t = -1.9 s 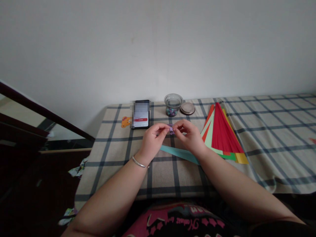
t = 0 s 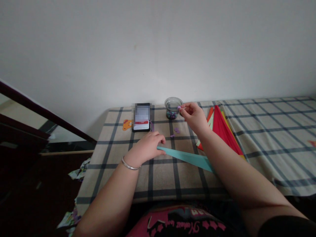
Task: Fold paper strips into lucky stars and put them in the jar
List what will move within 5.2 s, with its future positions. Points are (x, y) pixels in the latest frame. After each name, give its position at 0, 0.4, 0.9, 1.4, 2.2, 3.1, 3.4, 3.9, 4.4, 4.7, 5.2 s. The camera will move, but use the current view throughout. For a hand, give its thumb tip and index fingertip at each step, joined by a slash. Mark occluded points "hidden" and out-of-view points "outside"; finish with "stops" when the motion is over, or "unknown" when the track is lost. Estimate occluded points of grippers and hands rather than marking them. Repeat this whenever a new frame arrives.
purple paper strip: (152, 127) (156, 126) (156, 127) (156, 127) (165, 134) (163, 131) (166, 133) (165, 137) (164, 136) stops
left hand: (164, 153)/(164, 145) (166, 149)/(165, 146) (155, 135)/(152, 135) (152, 134)/(152, 136) (158, 135)/(160, 136) (155, 132)/(156, 134) (165, 133)/(166, 130) (169, 135)/(170, 137) (170, 134)/(171, 135) (171, 134)/(172, 135) (169, 132)/(170, 133)
right hand: (178, 108)/(181, 109) (177, 105)/(180, 106) (179, 112)/(179, 111) (174, 126)/(173, 126) (176, 135)/(171, 133) (177, 129)/(175, 128) (175, 132)/(172, 130) (173, 134)/(172, 134) (172, 133)/(171, 134) (173, 130)/(173, 133) (182, 126)/(178, 125)

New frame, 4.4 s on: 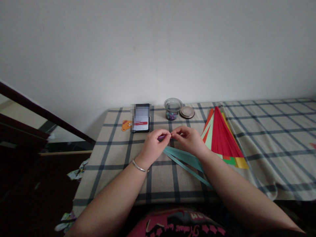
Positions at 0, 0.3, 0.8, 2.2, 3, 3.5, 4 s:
purple paper strip: (163, 137) (164, 137) (162, 136) (168, 139) (167, 136) (171, 131) (171, 131)
left hand: (169, 135)/(170, 136) (171, 135)/(172, 136) (169, 134)/(170, 134) (174, 139)/(174, 137) (167, 133)/(168, 133) (168, 132)/(170, 138) (170, 132)/(168, 131)
right hand: (172, 134)/(171, 136) (173, 131)/(173, 134) (182, 127)/(177, 126) (176, 128)/(178, 138) (176, 132)/(177, 137) (178, 130)/(176, 132) (171, 134)/(171, 135)

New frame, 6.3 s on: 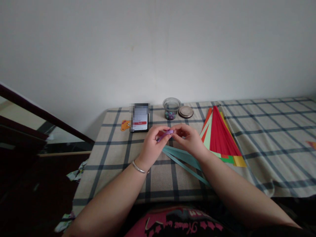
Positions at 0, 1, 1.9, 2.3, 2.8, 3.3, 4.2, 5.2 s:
purple paper strip: (168, 132) (170, 133) (169, 135) (170, 134) (167, 137) (167, 142) stops
right hand: (170, 134)/(169, 132) (171, 131)/(173, 134) (170, 135)/(169, 136) (171, 133)/(172, 135) (174, 129)/(177, 133) (172, 132)/(175, 134) stops

